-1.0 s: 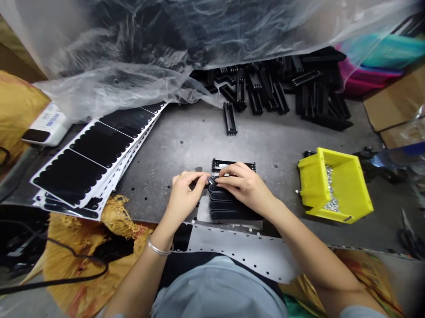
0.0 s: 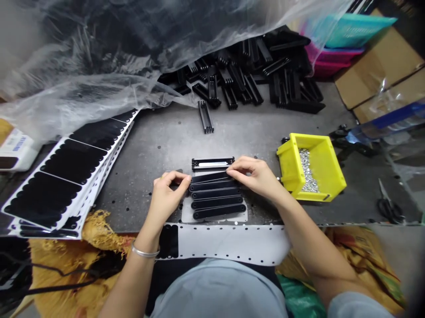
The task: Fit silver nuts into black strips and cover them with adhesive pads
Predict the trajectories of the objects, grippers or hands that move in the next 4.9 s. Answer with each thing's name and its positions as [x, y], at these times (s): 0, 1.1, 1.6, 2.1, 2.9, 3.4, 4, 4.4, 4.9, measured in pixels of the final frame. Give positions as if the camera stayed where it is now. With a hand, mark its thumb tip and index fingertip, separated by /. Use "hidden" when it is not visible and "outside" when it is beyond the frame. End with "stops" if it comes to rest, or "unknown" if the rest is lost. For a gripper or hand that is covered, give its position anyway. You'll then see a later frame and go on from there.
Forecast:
bunch of padded black strips: [216, 196] [142, 237] hidden hidden hidden hidden hidden hidden hidden
black plastic strip: [213, 163] [213, 163] [213, 163] [213, 163] [209, 214] [213, 218] [215, 214] [217, 216] [217, 218]
black plastic strip: [205, 117] [205, 117] [201, 117] [203, 143] [232, 188] [232, 188] [233, 192] [216, 202] [215, 208]
black plastic strip: hidden hidden hidden [198, 129] [217, 173] stops
left hand: [189, 178]/[188, 183] [161, 258]/[112, 237] unknown
right hand: [229, 172]/[227, 175] [268, 211]/[257, 201] [197, 127]/[195, 123] [206, 153]/[200, 143] [257, 202]/[249, 194] [231, 224]/[224, 213] [249, 198]/[243, 185] [246, 194]/[239, 199] [214, 167]/[214, 162]

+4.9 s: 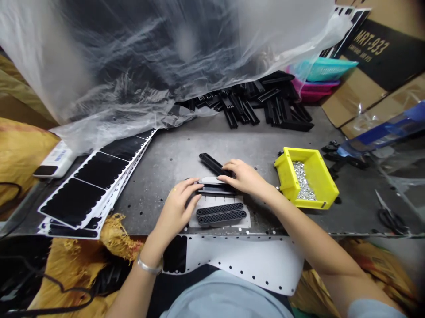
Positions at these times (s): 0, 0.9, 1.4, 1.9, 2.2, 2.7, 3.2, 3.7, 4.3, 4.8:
black plastic strip: [218, 190] [217, 202] [218, 205] [216, 200] [222, 199] [222, 198] [221, 202] stops
black plastic strip: [214, 165] [214, 138] [214, 181] [213, 184] [218, 185] [219, 184] [219, 186] [217, 185] stops
handful of silver nuts: hidden hidden hidden hidden hidden [299, 169] [230, 188] [219, 193] stops
left hand: [203, 199]/[206, 188] [203, 191]/[211, 192] [201, 185]/[204, 178] [202, 190]/[207, 183] [219, 226]/[216, 180] [219, 219]/[211, 179] [220, 221]/[214, 182] [204, 205]/[210, 196] [194, 193]/[199, 190] [195, 201]/[203, 191]
right hand: [219, 176]/[218, 172] [224, 147]/[220, 145] [238, 185]/[227, 186] [250, 189]/[250, 191] [293, 180]/[288, 168] [289, 184]/[285, 181] [234, 189]/[226, 189] [262, 189]/[257, 182] [230, 189]/[228, 191] [231, 191]/[224, 189]

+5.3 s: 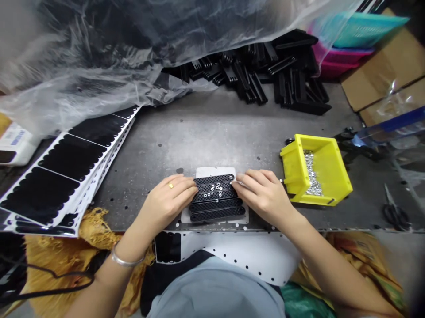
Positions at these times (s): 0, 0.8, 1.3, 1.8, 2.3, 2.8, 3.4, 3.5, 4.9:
left hand: [194, 195]/[198, 192] [193, 201]/[199, 195] [192, 203]/[197, 199] [190, 206]/[196, 203] [202, 202]/[211, 195] [191, 213]/[195, 212] [195, 221]/[197, 212] [196, 220]/[199, 213] [195, 223]/[198, 220]
right hand: [238, 189]/[233, 187] [234, 195]/[233, 190] [234, 190]/[234, 191] [235, 195]/[234, 194] [238, 203]/[238, 196] [237, 205]/[237, 195] [241, 206]/[237, 197] [240, 204]/[236, 195] [222, 193]/[225, 191]

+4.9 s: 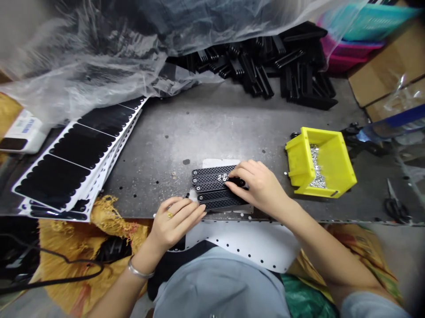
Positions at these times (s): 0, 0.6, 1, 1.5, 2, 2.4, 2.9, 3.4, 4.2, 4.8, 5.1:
mostly used white pad sheet: [232, 241] [232, 241] [232, 241] [232, 241] [232, 241] [260, 254] [257, 245] [235, 240] [235, 238] [235, 238] [254, 244]
black adhesive pad: hidden hidden hidden hidden hidden [209, 270] [206, 251] [212, 211] [219, 204] stops
black adhesive pad: hidden hidden hidden hidden hidden hidden hidden hidden hidden [207, 251] [200, 219]
left hand: [202, 210]/[205, 207] [206, 208]/[206, 210] [211, 206]/[210, 194] [302, 235]/[292, 192] [179, 226]/[171, 220] [200, 232]/[195, 237] [204, 227]/[199, 233] [192, 216]/[193, 223] [200, 204]/[198, 211] [198, 206]/[194, 201] [193, 224]/[187, 213]
right hand: [229, 182]/[231, 181] [253, 212]/[248, 204] [256, 197]/[247, 196] [294, 163]/[273, 148] [265, 228]/[253, 221] [209, 247]/[203, 230] [221, 246]/[211, 231] [227, 216]/[219, 205] [234, 209]/[228, 202] [219, 226]/[211, 218] [205, 240]/[200, 227]

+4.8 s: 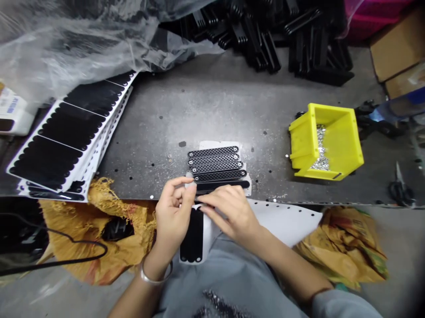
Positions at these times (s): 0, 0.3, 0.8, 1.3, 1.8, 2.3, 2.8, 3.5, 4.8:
mostly used white pad sheet: [256, 222] [249, 225] [234, 219] stops
full sheet of black adhesive pads: [71, 126] [71, 126] [71, 126] [71, 126] [71, 126] [71, 126] [68, 133] [190, 213] [196, 218]
black adhesive pad: [200, 230] [194, 199] [210, 181] [207, 180] [216, 178] stops
left hand: [192, 188]/[190, 183] [187, 205]/[181, 194] [177, 187]/[178, 185] [193, 179]/[193, 182] [193, 178]/[192, 184] [159, 158]/[159, 157] [83, 131]/[89, 134] [214, 166]/[185, 127] [239, 189]/[244, 177]
right hand: [213, 207]/[206, 200] [199, 220]/[194, 208] [217, 187]/[205, 180] [202, 185]/[197, 184] [235, 177]/[229, 174] [253, 172]/[249, 165] [250, 186]/[246, 180] [262, 191]/[263, 174] unknown

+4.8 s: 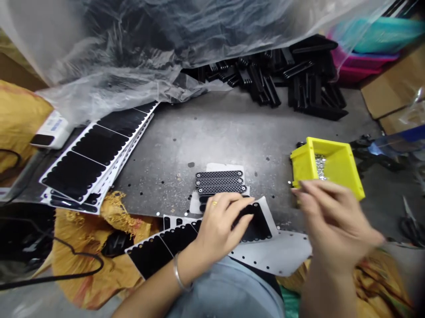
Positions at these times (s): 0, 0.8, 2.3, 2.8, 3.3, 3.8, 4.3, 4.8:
black adhesive pad: hidden hidden [236, 198] [208, 186] [219, 184] [212, 182] stops
black adhesive pad: hidden hidden hidden hidden hidden [253, 235] [285, 257] [204, 176]
left hand: [243, 212]/[248, 200] [197, 189]/[195, 196] [222, 199]/[224, 197] [194, 182]/[196, 185] [195, 180]/[195, 184] [242, 236]/[251, 235] [243, 238]/[253, 237] [190, 171]/[196, 170]

